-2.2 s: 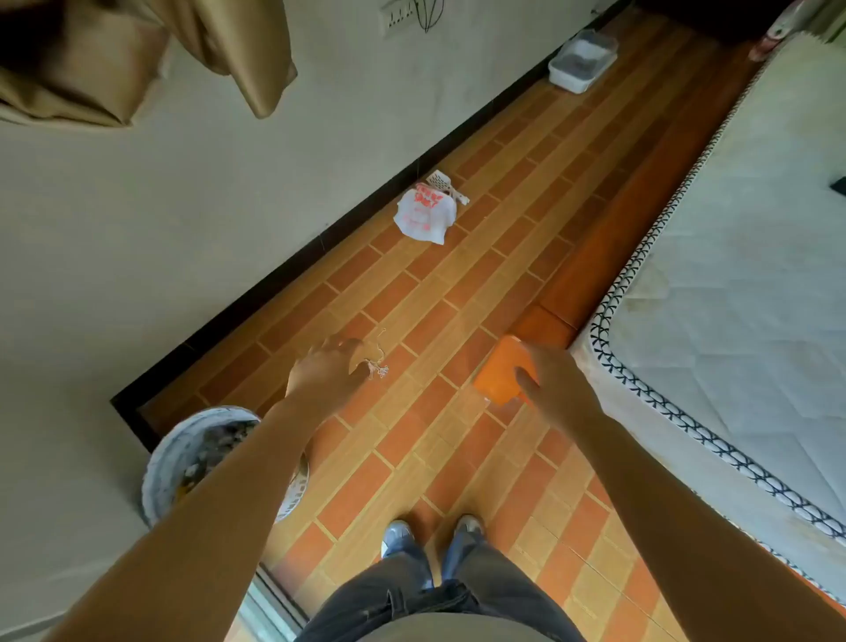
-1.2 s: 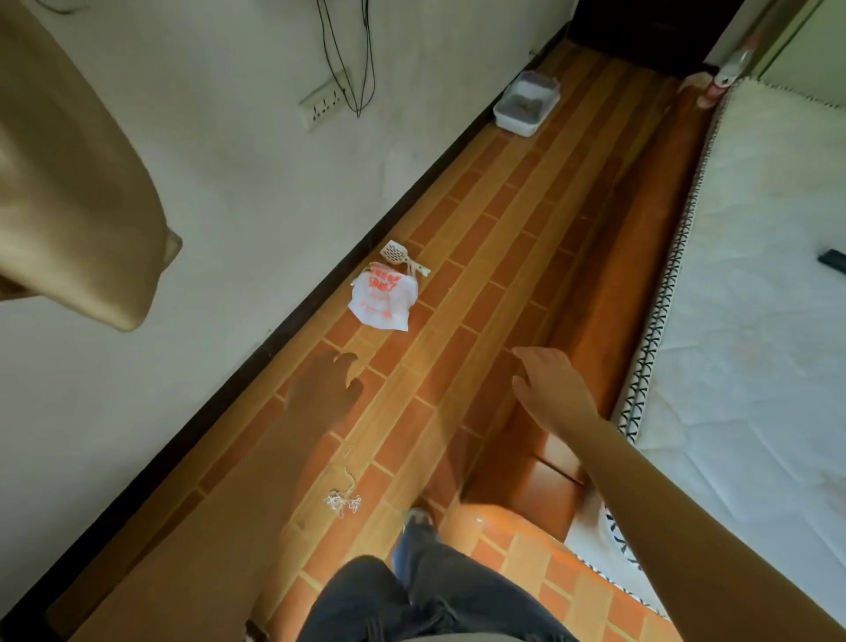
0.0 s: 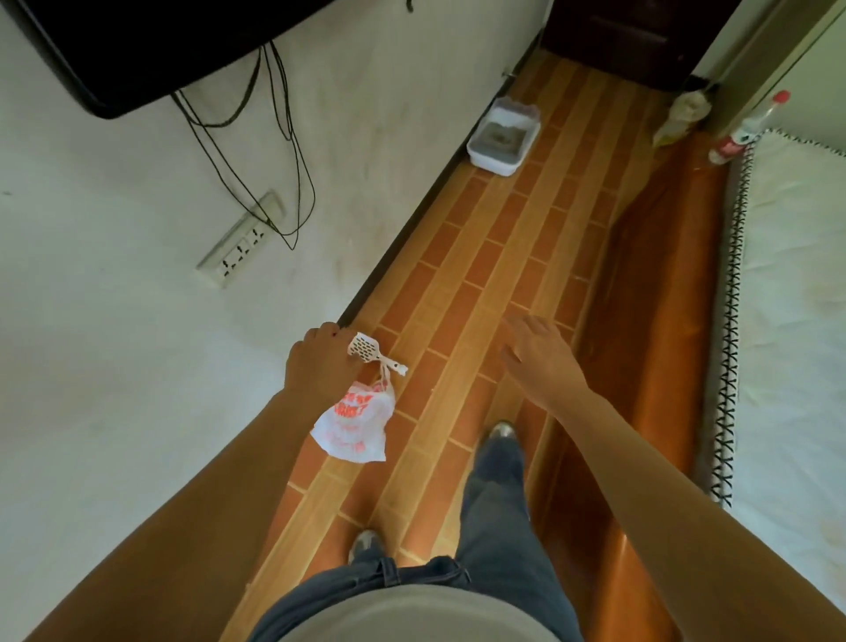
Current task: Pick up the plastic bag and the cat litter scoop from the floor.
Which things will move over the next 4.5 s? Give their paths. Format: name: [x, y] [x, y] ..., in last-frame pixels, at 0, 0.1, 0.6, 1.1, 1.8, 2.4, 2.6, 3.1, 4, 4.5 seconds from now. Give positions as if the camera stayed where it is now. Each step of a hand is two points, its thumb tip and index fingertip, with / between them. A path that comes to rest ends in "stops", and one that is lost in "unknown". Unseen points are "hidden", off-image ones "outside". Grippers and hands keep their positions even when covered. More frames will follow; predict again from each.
white plastic bag with red print: [354, 421] [354, 421] [354, 421] [354, 421] [354, 421] [354, 421] [354, 421] [354, 416] [349, 421] [348, 404]
white slotted litter scoop: [373, 352] [373, 352] [373, 352] [373, 352] [373, 352] [373, 352] [373, 352] [373, 353] [367, 354] [349, 345]
left hand: [362, 345]/[352, 328] [369, 322]/[358, 308] [404, 265]/[384, 257] [366, 313]/[339, 314] [365, 358]/[345, 361] [358, 398]/[340, 403] [359, 396]/[337, 407] [362, 386]/[336, 407] [358, 416]/[339, 414] [335, 404]/[319, 403]
right hand: [502, 344]/[503, 312] [504, 311]/[502, 282] [497, 206]/[481, 188] [432, 229]/[410, 216] [401, 288]/[383, 281] [386, 352]/[382, 350] [390, 355]/[387, 352] [386, 363]/[390, 360] [382, 360]/[384, 360] [364, 347]/[364, 345]

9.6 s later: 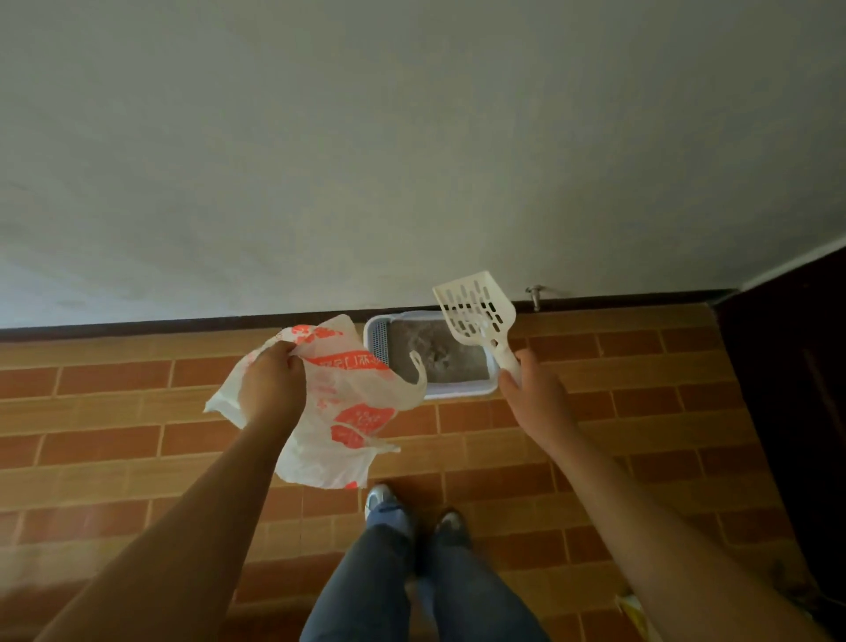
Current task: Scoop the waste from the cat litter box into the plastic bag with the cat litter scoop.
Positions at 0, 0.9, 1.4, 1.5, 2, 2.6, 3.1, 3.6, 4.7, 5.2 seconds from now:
white plastic bag with red print: [320, 397] [384, 409] [370, 398] [371, 398] [379, 404] [383, 395] stops
white slotted litter scoop: [485, 327] [479, 358] [461, 352] [455, 353] [449, 357] [455, 354] [467, 365] [455, 362] [449, 356] [444, 351]
left hand: [285, 353]/[295, 345] [354, 386]/[353, 379] [348, 377]/[347, 375] [351, 379]/[348, 376] [352, 389]/[355, 389] [374, 370]/[374, 370] [376, 363]/[376, 362] [370, 369]/[371, 366] stops
right hand: [498, 369]/[506, 357] [492, 383]/[496, 376] [471, 370]/[473, 368] [465, 371]/[467, 369] [462, 369]/[464, 369] [467, 365]/[469, 357] [476, 367]/[476, 362] [462, 366]/[463, 360] stops

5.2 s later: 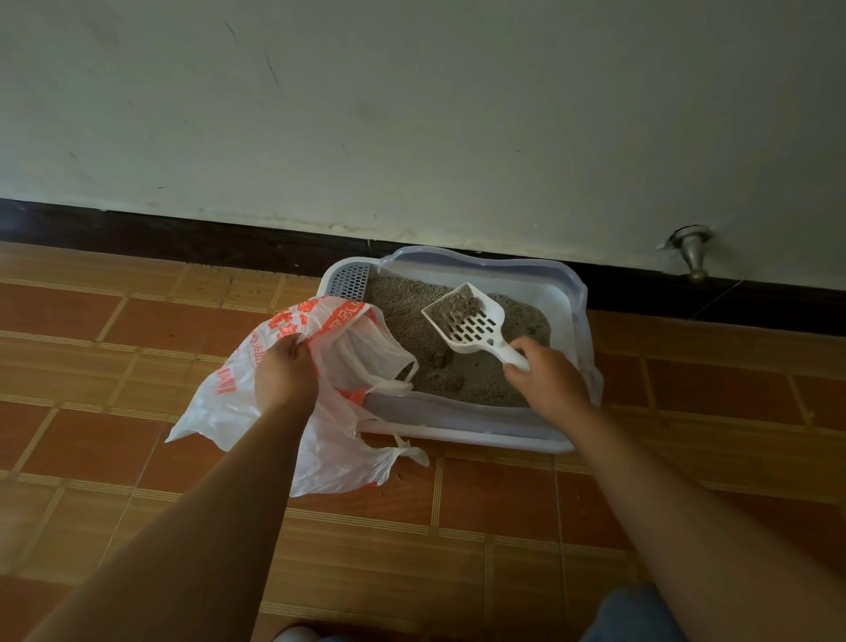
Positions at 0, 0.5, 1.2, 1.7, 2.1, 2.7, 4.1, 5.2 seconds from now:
white plastic bag with red print: [308, 390] [310, 392] [306, 392] [284, 397] [269, 409] [247, 416] [242, 409] [259, 393]
white slotted litter scoop: [477, 330] [486, 327] [478, 322] [430, 308] [385, 299] [333, 379] [279, 364] [310, 349]
small round litter clump: [465, 306] [480, 306] [471, 299] [417, 286] [366, 276] [298, 369] [253, 350] hidden
left hand: [296, 338]/[306, 337] [298, 339]/[308, 340] [272, 336]/[281, 331] [229, 336]/[245, 344] [197, 355]/[215, 369] [182, 360]/[206, 369] [200, 371]/[222, 379] [192, 367]/[210, 366]
right hand: [506, 362]/[506, 348] [516, 358]/[517, 344] [510, 354]/[510, 338] [465, 341]/[463, 325] [426, 335]/[422, 317] [388, 390]/[371, 374] [315, 364]/[311, 343] [365, 352]/[347, 329]

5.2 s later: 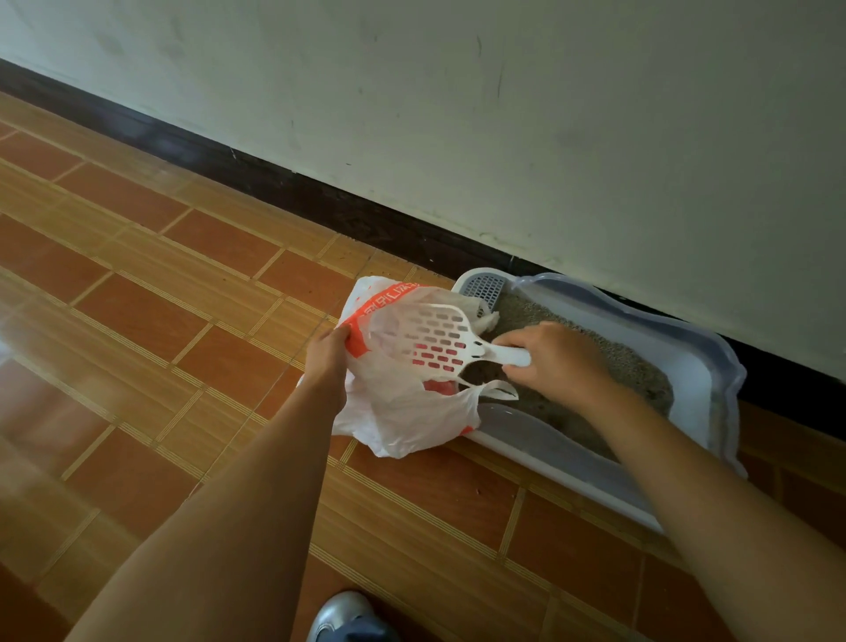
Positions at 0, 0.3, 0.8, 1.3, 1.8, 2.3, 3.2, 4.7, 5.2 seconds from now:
white plastic bag with red print: [394, 368] [405, 361] [418, 361] stops
white slotted litter scoop: [451, 344] [507, 324] [630, 409] [618, 437] [586, 414] [580, 410] [585, 368] [581, 356] [547, 334]
elongated lumpy litter clump: hidden hidden [561, 389] [561, 389] [561, 389] [567, 391] [574, 347] [572, 346] [528, 327]
left hand: [347, 327]/[364, 331] [373, 316]/[377, 320] [393, 310]/[395, 316] [395, 315]/[395, 320] [391, 313]/[391, 320] [391, 313]/[391, 320] [389, 315]/[389, 321] [384, 320]/[388, 324] [381, 311]/[382, 317]
right hand: [502, 364]/[489, 336] [559, 361]/[548, 330] [668, 422]/[670, 414] [648, 449]/[656, 439] [607, 434]/[616, 442] [600, 434]/[598, 428] [610, 411]/[609, 395] [606, 402]/[602, 383] [588, 383]/[583, 356]

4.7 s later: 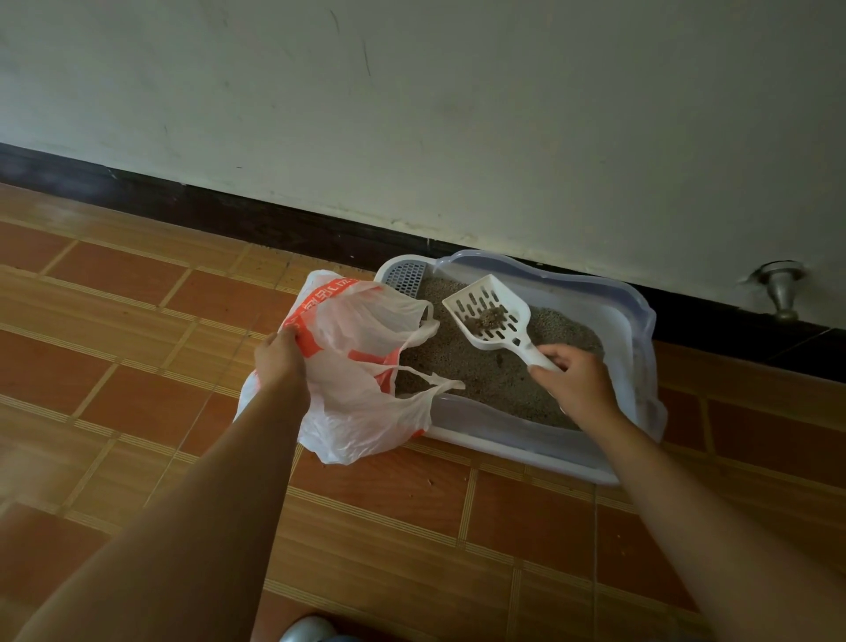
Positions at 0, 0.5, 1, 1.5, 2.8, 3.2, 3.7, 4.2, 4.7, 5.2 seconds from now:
white plastic bag with red print: [338, 368] [334, 365] [324, 363] [307, 358] [310, 361] [317, 361] [343, 358] [356, 358] stops
white slotted litter scoop: [501, 327] [461, 311] [383, 336] [356, 316] [339, 326] [383, 318] [525, 317] [577, 368] [545, 369] [533, 361]
elongated lumpy litter clump: [488, 319] [437, 307] [357, 342] [332, 321] hidden hidden hidden hidden hidden hidden
left hand: [293, 326]/[302, 330] [287, 317]/[294, 323] [271, 320]/[284, 324] [257, 322]/[270, 323] [257, 325]/[271, 326] [281, 312]/[296, 316] [322, 306]/[320, 307] [338, 308]/[332, 311] stops
right hand: [531, 367]/[526, 350] [506, 352]/[499, 327] [426, 356]/[415, 338] [394, 331]/[387, 312] [393, 334]/[376, 319] [446, 346]/[433, 319] [566, 347]/[565, 328] [602, 385]/[609, 380] [566, 387]/[571, 389] [554, 380]/[556, 376]

